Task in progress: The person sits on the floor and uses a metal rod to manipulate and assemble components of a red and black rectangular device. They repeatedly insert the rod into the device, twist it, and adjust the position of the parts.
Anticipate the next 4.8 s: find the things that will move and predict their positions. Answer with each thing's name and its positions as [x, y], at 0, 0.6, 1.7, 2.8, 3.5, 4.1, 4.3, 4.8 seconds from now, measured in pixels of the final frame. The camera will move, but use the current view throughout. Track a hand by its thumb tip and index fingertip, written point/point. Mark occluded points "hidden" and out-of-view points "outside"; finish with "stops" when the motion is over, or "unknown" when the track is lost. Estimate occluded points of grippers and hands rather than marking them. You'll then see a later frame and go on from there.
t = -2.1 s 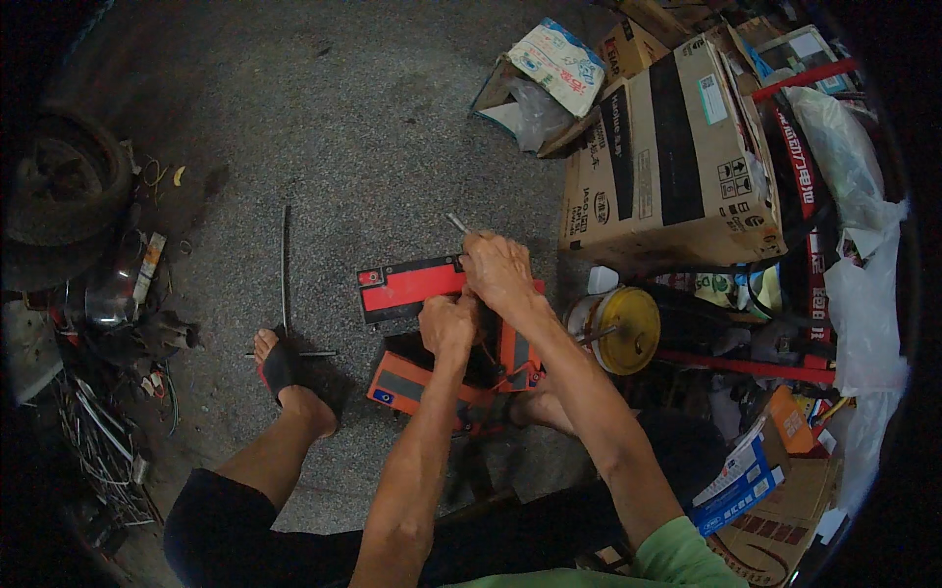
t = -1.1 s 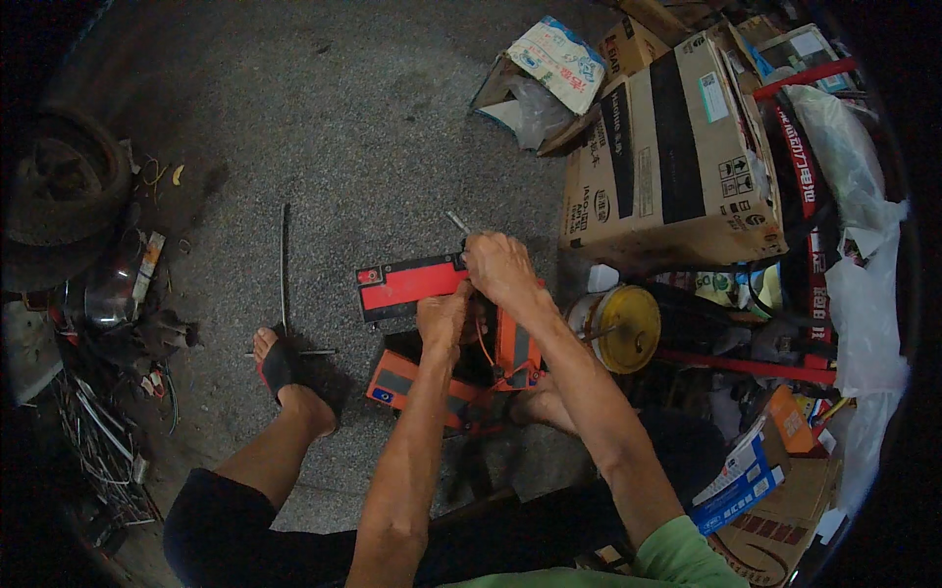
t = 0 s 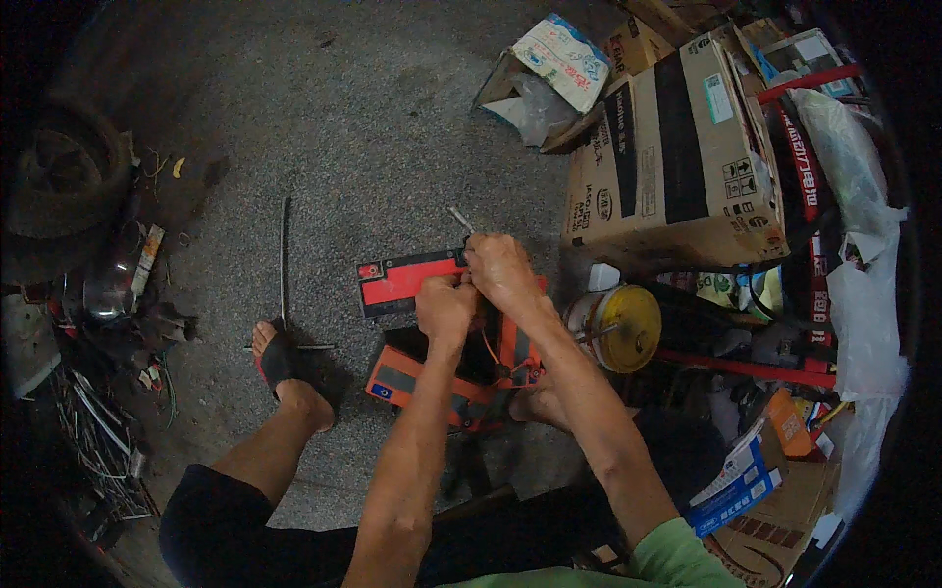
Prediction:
orange battery jumper wire: [489, 345] [486, 340] [488, 338] [484, 337] [468, 321] stops
left hand: [470, 272]/[460, 291] [463, 268]/[471, 292] [465, 268]/[471, 291] [458, 280]/[456, 295] [426, 286]/[425, 303] [363, 330]/[363, 324] [358, 323]/[356, 320] [306, 328]/[318, 333]
right hand: [470, 255]/[477, 256] [473, 258]/[475, 250] [473, 259]/[479, 254] [469, 257]/[476, 248] [630, 362]/[638, 353] [628, 384]/[637, 368] [616, 386]/[625, 366] [576, 369]/[580, 350]

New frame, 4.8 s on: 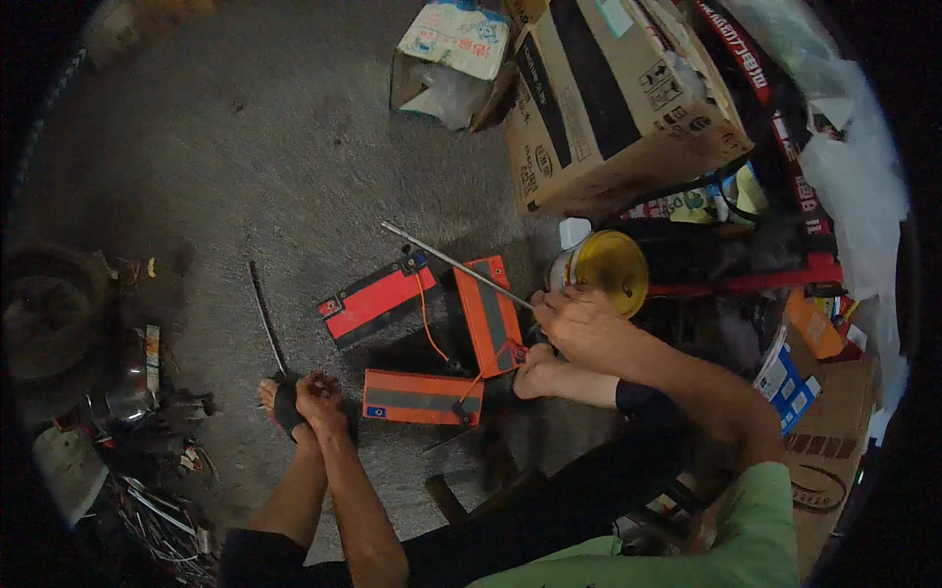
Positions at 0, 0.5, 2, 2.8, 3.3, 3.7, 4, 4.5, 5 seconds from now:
metal T-handle socket wrench: [471, 272] [469, 262] [537, 193] [504, 192] [371, 189] [412, 185] [388, 168] [353, 174] [449, 259]
left hand: [306, 371]/[319, 372] [286, 384]/[301, 379] [407, 269]/[401, 261] [407, 271]/[402, 266] [394, 271]/[385, 259] [433, 205]/[422, 227] [422, 211]/[421, 210] [413, 251]/[396, 243] [434, 317]/[421, 323]
right hand: [557, 338]/[554, 318] [523, 303]/[525, 293] [543, 228]/[536, 239] [511, 220]/[517, 224] [421, 193]/[420, 167] [417, 129]/[413, 114] [477, 184]/[472, 160] [442, 214]/[435, 192] [456, 173]/[446, 152]

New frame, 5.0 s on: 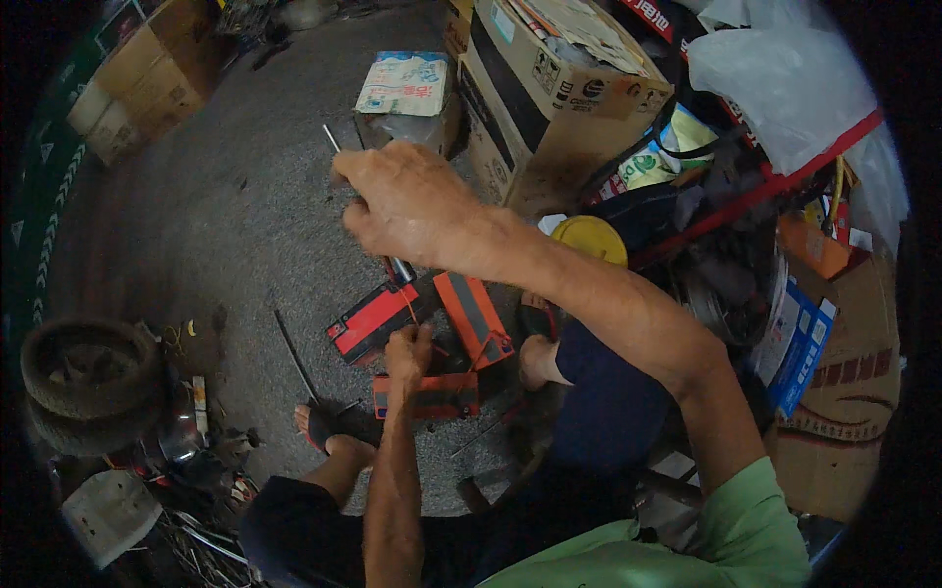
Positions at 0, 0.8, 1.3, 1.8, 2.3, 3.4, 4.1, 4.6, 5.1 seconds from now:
metal T-handle socket wrench: [397, 266] [376, 275] [350, 236] [362, 241] [353, 245] [343, 241] [347, 247] [358, 242] [345, 240]
orange battery jumper wire: [414, 318] [428, 314] [424, 314] [433, 310] [430, 311] [430, 309] [433, 301] stops
left hand: [425, 327]/[419, 336] [442, 319]/[448, 334] [451, 319]/[453, 333] [462, 322]/[461, 330] [462, 323]/[464, 327] [465, 317]/[467, 321] [462, 307]/[466, 318] stops
right hand: [358, 199]/[354, 188] [340, 216]/[331, 204] [354, 212]/[360, 191] [342, 189]/[358, 180] [346, 203]/[348, 191] [337, 203]/[339, 185] [342, 215]/[338, 199] [353, 201]/[343, 186] [339, 206]/[334, 184]

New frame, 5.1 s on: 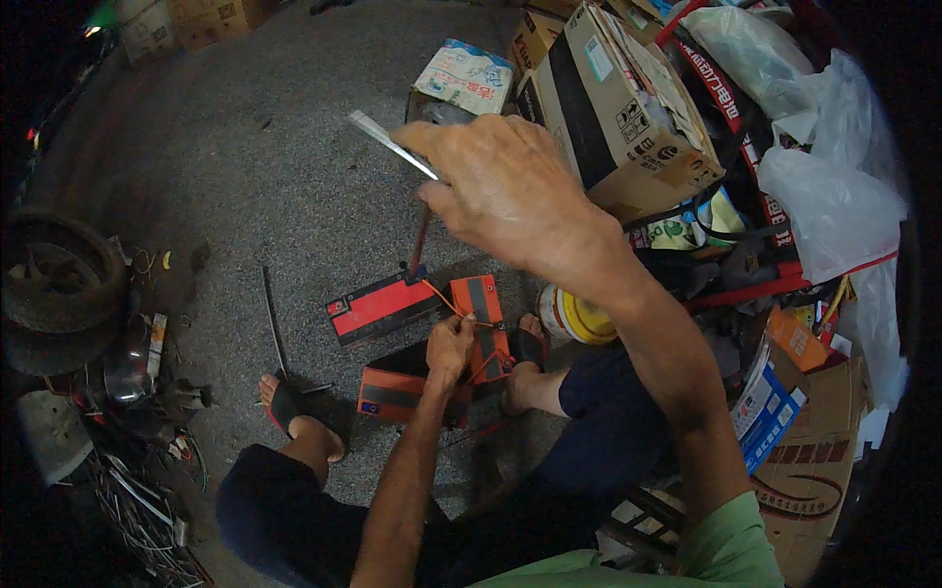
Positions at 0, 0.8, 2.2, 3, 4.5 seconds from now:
metal T-handle socket wrench: [424, 220] [442, 222] [530, 496] [497, 524] [512, 490]
left hand: [471, 315]/[467, 331] [467, 316]/[463, 324] [373, 333]/[376, 328] [462, 385]/[462, 384] [480, 336]/[486, 322]
right hand: [432, 182]/[430, 155] [449, 190]/[447, 182] [546, 503]/[551, 486] [497, 492]/[493, 481] [532, 378]/[529, 373]

